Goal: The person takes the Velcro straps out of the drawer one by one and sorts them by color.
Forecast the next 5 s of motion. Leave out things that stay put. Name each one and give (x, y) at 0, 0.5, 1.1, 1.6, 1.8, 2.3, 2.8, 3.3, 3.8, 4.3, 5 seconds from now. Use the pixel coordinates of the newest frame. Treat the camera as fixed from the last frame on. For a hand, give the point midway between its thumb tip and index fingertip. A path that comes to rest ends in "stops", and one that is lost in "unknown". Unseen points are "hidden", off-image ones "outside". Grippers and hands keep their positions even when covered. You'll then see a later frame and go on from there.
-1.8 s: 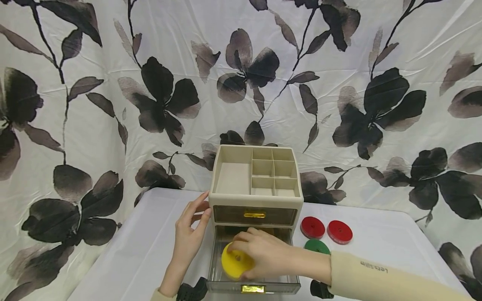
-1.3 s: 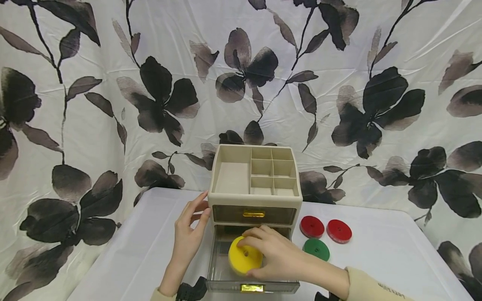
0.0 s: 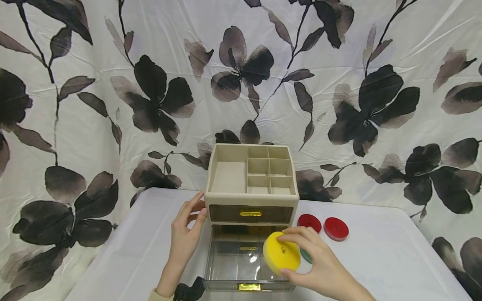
yellow Velcro strap roll: (282, 253) (305, 255) (322, 271) (323, 278) (324, 279) (322, 281) stops
right hand: (271, 254) (293, 256) (307, 267) (310, 276) (309, 279) (308, 281) (307, 283) (307, 283) (306, 283) (308, 283) (294, 289)

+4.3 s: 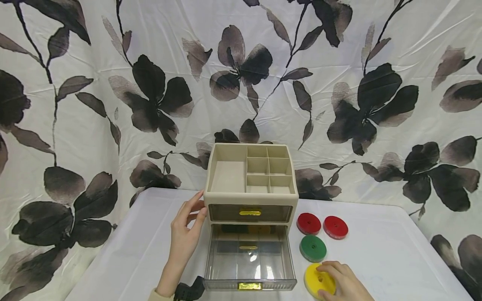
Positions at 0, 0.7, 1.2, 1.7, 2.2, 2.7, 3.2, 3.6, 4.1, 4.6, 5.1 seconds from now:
clear drawer with gold handle: (249, 263) (249, 263) (249, 263) (249, 263) (249, 263) (249, 263) (250, 263) (250, 262) (250, 261) (251, 257) (249, 253)
right hand: (307, 282) (293, 287) (285, 292) outside (251, 300) (245, 291) (243, 289) (242, 290) (242, 287) (243, 280) (241, 273)

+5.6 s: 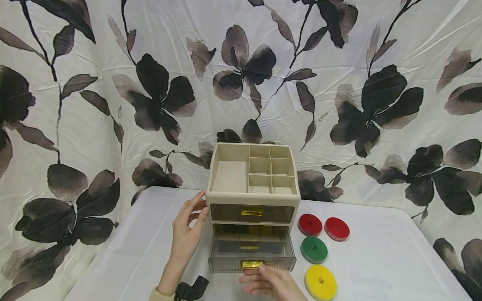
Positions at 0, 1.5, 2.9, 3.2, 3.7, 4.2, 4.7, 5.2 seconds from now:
clear drawer with gold handle: (252, 250) (250, 239) (251, 231) stops
right hand: (243, 266) (241, 242) (241, 231) (240, 235) (240, 244) (240, 251) (240, 249) (240, 246)

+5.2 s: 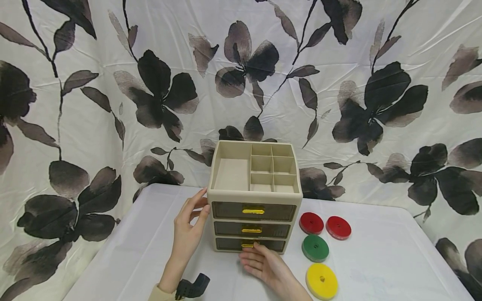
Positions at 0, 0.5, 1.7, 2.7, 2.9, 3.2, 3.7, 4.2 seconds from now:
clear drawer with gold handle: (250, 245) (251, 245) (252, 248) (251, 254) (251, 256) (251, 258) (250, 262) (250, 264)
right hand: (241, 244) (241, 244) (243, 252) (242, 266) (242, 269) (241, 273) (240, 282) (238, 288)

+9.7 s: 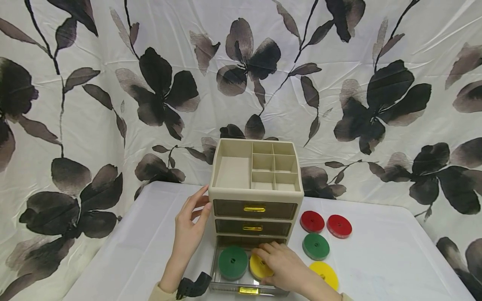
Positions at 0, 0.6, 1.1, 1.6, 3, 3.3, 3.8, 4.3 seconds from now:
yellow Velcro strap roll: (263, 264) (263, 264) (262, 264) (261, 262) (268, 264) (271, 263) (282, 257) (294, 252)
right hand: (248, 266) (248, 266) (248, 265) (247, 261) (254, 263) (258, 263) (269, 253) (282, 248)

